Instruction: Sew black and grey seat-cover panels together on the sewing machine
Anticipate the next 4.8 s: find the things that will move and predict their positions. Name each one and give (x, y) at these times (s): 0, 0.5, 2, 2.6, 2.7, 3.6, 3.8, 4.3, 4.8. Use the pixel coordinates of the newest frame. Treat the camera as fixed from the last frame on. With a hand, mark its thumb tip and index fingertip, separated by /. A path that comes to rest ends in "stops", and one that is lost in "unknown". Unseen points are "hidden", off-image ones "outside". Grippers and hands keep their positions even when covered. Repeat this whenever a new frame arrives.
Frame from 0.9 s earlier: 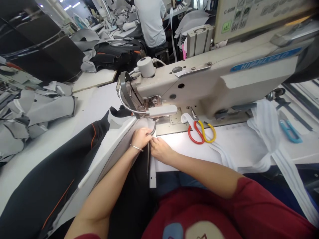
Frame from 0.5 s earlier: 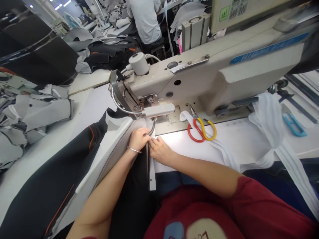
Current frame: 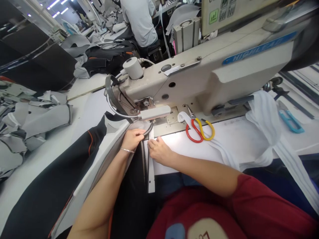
black and grey seat-cover panels: (90, 174) (90, 175) (89, 175) (88, 178) (89, 179) (94, 176) (91, 178) (91, 189) (94, 189)
left hand: (142, 136)/(146, 135) (145, 137)/(149, 137) (147, 138)/(151, 139) (144, 139)/(151, 138) (144, 139)/(152, 137) (149, 129)/(154, 125) (148, 130)/(152, 125) (133, 153)/(140, 145) (141, 151)/(149, 149)
right hand: (153, 150)/(153, 151) (152, 148)/(151, 148) (151, 149)/(152, 151) (151, 152)/(149, 151) (150, 153)/(149, 152) (154, 137)/(155, 141) (154, 140)/(154, 144) (144, 172)/(143, 166) (148, 179)/(151, 183)

